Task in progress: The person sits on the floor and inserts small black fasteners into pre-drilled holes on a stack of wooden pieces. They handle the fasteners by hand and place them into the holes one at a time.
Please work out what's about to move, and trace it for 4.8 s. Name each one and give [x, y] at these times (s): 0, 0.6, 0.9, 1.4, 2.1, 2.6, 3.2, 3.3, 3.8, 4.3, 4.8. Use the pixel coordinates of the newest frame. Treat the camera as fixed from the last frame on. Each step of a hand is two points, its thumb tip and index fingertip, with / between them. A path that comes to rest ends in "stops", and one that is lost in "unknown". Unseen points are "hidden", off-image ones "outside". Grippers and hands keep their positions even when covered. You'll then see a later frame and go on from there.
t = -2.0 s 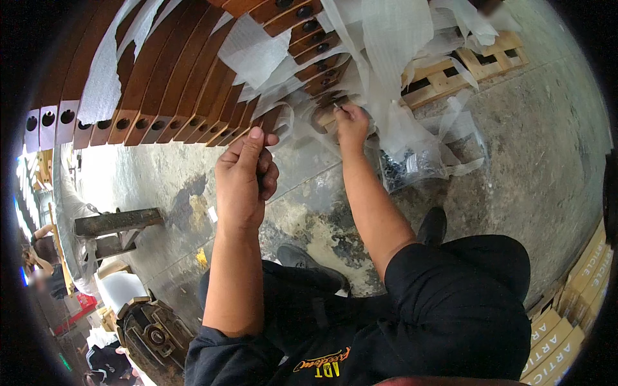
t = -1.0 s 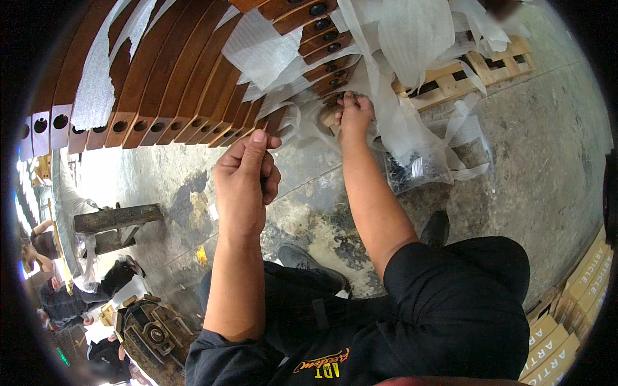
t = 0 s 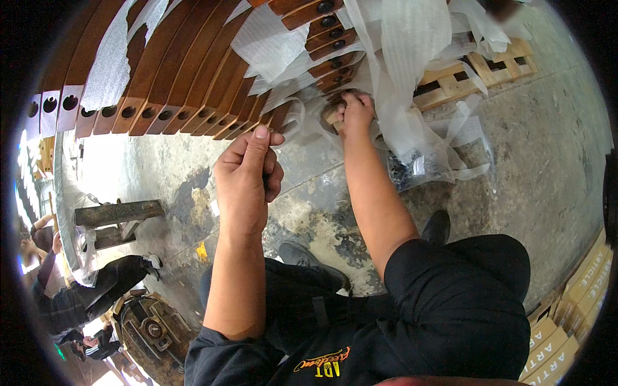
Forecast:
handful of black bolts: [266, 179] [264, 182] [265, 181] [264, 182] [264, 180] [263, 181] [256, 169] [259, 167] [265, 152] [248, 160] [244, 170]
left hand: [260, 127]/[279, 143] [257, 130]/[276, 145] [258, 129]/[277, 144] [257, 130]/[277, 146] [257, 127]/[277, 141] [256, 130]/[274, 144] [251, 138]/[272, 140] [254, 138]/[275, 140] [253, 120]/[267, 117] [241, 136]/[256, 126] [233, 145]/[248, 142]
right hand: [345, 90]/[350, 91] [338, 94]/[348, 93] [346, 90]/[352, 90] [341, 93]/[348, 92] [348, 91]/[354, 90] [343, 93]/[346, 94] [342, 91]/[349, 89] [342, 92]/[349, 90] [352, 81]/[347, 79] [344, 94]/[339, 96] [343, 93]/[342, 95]

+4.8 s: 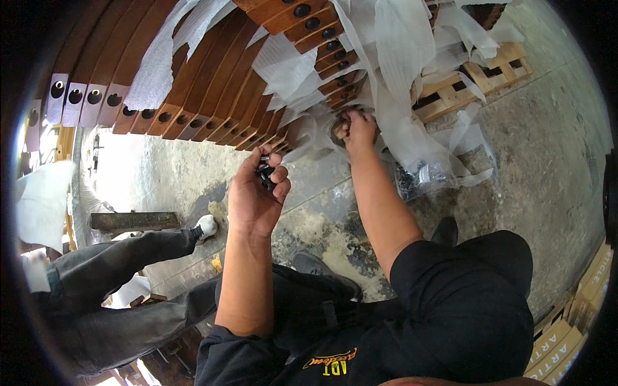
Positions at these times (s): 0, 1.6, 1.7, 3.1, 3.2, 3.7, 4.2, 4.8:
handful of black bolts: [265, 173] [269, 186] [274, 185] hidden hidden hidden hidden hidden
black bolt: hidden hidden hidden [289, 131] [288, 137] [361, 110] [344, 106] [343, 101]
left hand: [255, 151]/[268, 149] [262, 153]/[279, 169] [263, 150]/[279, 167] [280, 133]/[288, 149] [284, 132]/[292, 150] [297, 129]/[303, 151] [294, 135]/[299, 155] [291, 137]/[297, 158]
right hand: [350, 108]/[350, 110] [346, 112]/[345, 112] [350, 108]/[349, 108] [291, 134]/[288, 127] [290, 141]/[285, 132] [348, 103]/[353, 102] [343, 102]/[346, 108] [345, 104]/[349, 105]

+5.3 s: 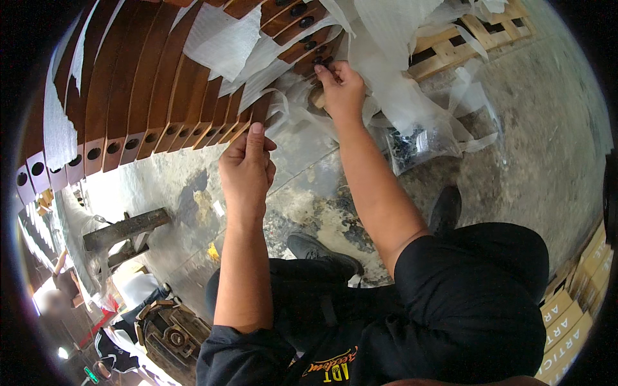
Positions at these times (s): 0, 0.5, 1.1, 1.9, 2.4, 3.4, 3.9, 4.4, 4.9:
handful of black bolts: hidden hidden hidden hidden [269, 161] [261, 177] [258, 182] [263, 177] [257, 185]
left hand: [258, 123]/[270, 146] [263, 121]/[277, 146] [268, 120]/[283, 148] [266, 125]/[282, 153] [254, 127]/[276, 151] [248, 135]/[266, 147] [243, 138]/[262, 150] [245, 136]/[265, 149] [242, 140]/[262, 153]
right hand: [318, 64]/[324, 69] [326, 59]/[316, 71] [331, 60]/[327, 63] [326, 60]/[329, 62] [323, 61]/[329, 62] [321, 64]/[328, 64] [322, 61]/[333, 58] [323, 61]/[332, 58] [319, 66]/[331, 61]

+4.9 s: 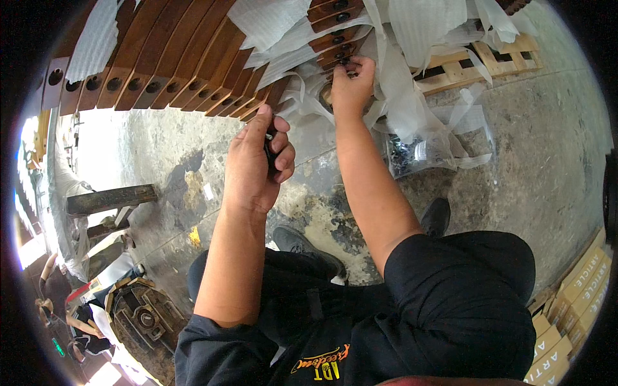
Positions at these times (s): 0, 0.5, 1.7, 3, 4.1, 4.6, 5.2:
handful of black bolts: [270, 152] [273, 148] [262, 157] [261, 155] [269, 141] [291, 130] [262, 131]
left hand: [266, 105]/[283, 122] [263, 104]/[281, 120] [258, 109]/[276, 123] [259, 110]/[279, 121] [262, 109]/[282, 122] [290, 103]/[303, 106] [260, 96]/[265, 102]
right hand: [343, 59]/[355, 57] [345, 59]/[356, 58] [343, 59]/[350, 61] [345, 58]/[337, 65] [398, 50]/[390, 50] [337, 76]/[335, 79] [268, 112]/[273, 104]

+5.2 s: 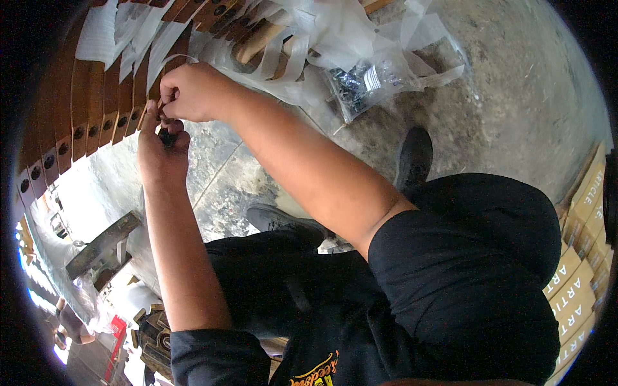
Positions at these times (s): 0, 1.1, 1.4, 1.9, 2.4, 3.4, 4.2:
handful of black bolts: [168, 137] [147, 154] [141, 160] [140, 167] [146, 160] [161, 145] [161, 144]
black bolt: [161, 108] [237, 27] [241, 24] [234, 24] [238, 30] [244, 33] [244, 35]
left hand: [151, 105]/[159, 107] [132, 125]/[146, 119] [121, 136]/[136, 131] [118, 140]/[134, 135] [135, 107]/[152, 108] [132, 115]/[148, 114] [136, 111]/[151, 111]
right hand: [163, 117]/[166, 105] [226, 26]/[233, 32] [229, 26]/[240, 29] [226, 28]/[239, 28] [248, 13]/[240, 22] [248, 17]/[240, 26] [251, 17]/[239, 26]

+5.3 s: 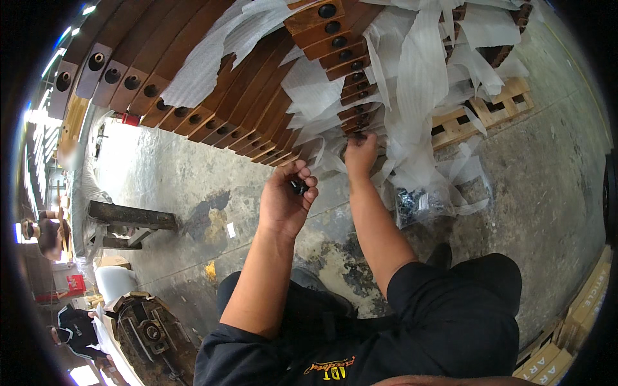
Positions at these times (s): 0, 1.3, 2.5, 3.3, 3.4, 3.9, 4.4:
handful of black bolts: [298, 185] [310, 176] [295, 178] [304, 179] [305, 180] [304, 187] hidden
black bolt: [359, 136] [368, 126] [363, 129] [366, 126] [366, 127] [363, 129] hidden
left hand: [298, 159]/[304, 160] [307, 161]/[311, 155] [283, 156]/[303, 172] [291, 148]/[311, 167] [293, 148]/[313, 166] [291, 148]/[309, 170] [259, 151]/[267, 178]
right hand: [362, 125]/[367, 127] [359, 124]/[365, 124] [359, 130]/[365, 130] [358, 128]/[364, 127] [358, 127]/[364, 127] [357, 126]/[357, 133] [263, 174]/[265, 164]

